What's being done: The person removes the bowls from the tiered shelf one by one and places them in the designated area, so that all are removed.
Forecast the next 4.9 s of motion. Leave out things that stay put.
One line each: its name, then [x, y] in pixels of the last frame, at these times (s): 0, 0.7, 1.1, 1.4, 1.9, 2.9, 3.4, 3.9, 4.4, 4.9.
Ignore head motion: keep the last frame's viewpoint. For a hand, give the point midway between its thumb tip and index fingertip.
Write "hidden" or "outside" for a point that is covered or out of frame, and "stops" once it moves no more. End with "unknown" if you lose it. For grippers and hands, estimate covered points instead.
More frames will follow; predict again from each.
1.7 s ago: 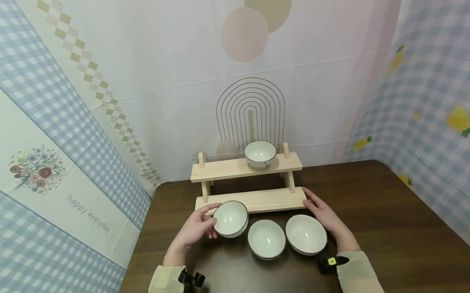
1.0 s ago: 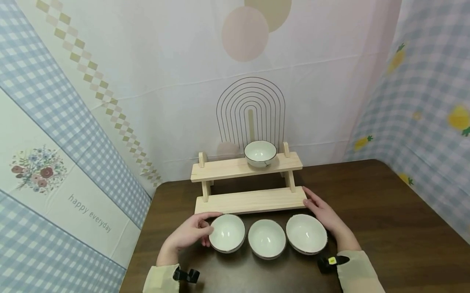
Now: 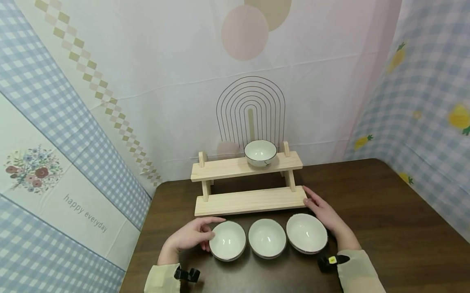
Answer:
left hand: [222, 228] [222, 230] [222, 231] [221, 231] [219, 231] [218, 223] [217, 214] [217, 197] [229, 185] [239, 169]

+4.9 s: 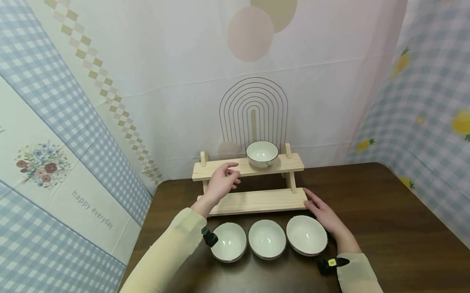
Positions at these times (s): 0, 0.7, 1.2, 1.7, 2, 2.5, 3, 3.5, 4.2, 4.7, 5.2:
white bowl with dark rim: [262, 154] [262, 154] [262, 154] [262, 153] [261, 151] [260, 149] [260, 151] [258, 150] [255, 151] [258, 158] [269, 177]
left hand: [241, 168] [249, 151] [253, 149] [252, 148] [252, 147] [251, 146] [251, 148] [248, 149] [246, 151] [248, 158] [259, 175]

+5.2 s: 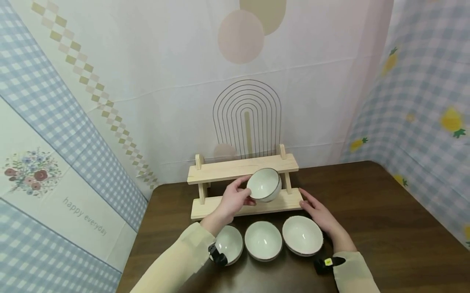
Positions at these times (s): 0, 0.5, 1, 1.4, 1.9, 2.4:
white bowl with dark rim: [264, 185] [263, 205] [243, 213] [217, 222] [187, 227] [183, 241]
left hand: [253, 184] [252, 200] [233, 206] [210, 214] [182, 215] [181, 227]

